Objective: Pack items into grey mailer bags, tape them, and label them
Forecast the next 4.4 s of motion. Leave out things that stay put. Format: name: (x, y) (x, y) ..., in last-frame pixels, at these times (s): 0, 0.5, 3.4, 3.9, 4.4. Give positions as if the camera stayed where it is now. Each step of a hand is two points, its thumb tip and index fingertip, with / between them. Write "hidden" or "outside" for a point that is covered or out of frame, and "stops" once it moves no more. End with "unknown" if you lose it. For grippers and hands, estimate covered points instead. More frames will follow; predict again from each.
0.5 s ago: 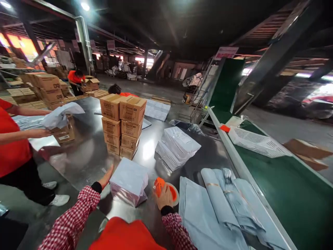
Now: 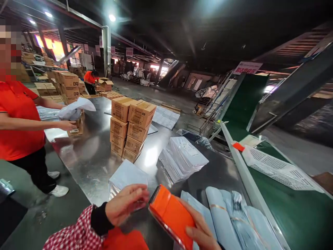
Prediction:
orange tape dispenser: (172, 215) (158, 210) hidden (140, 200) (141, 230)
grey mailer parcel: (127, 179) (127, 179) (116, 185) (123, 183) (123, 180)
left hand: (140, 189)/(145, 187) (141, 187)/(136, 198) (134, 204)/(139, 190) (137, 183)/(138, 171) (122, 212)/(130, 196)
right hand: (185, 226)/(173, 199) (165, 245)/(155, 197) unknown

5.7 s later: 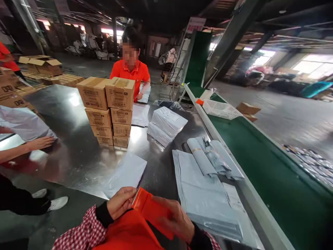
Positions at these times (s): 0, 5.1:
orange tape dispenser: (153, 211) (183, 168)
white shipping label: (233, 196) (237, 202)
left hand: (138, 189)/(140, 196) (231, 188)/(224, 183)
right hand: (157, 218)/(149, 201) (252, 194)/(248, 192)

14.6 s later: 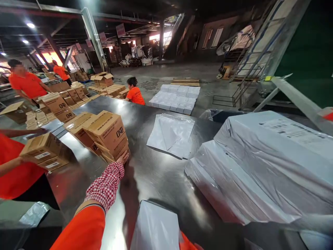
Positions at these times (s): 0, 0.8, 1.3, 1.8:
orange tape dispenser: (188, 243) outside outside outside
grey mailer parcel: (155, 228) outside outside outside
left hand: (136, 166)/(136, 161) (130, 212)/(127, 204) (91, 228)/(87, 232) outside
right hand: (166, 197)/(163, 188) outside outside outside

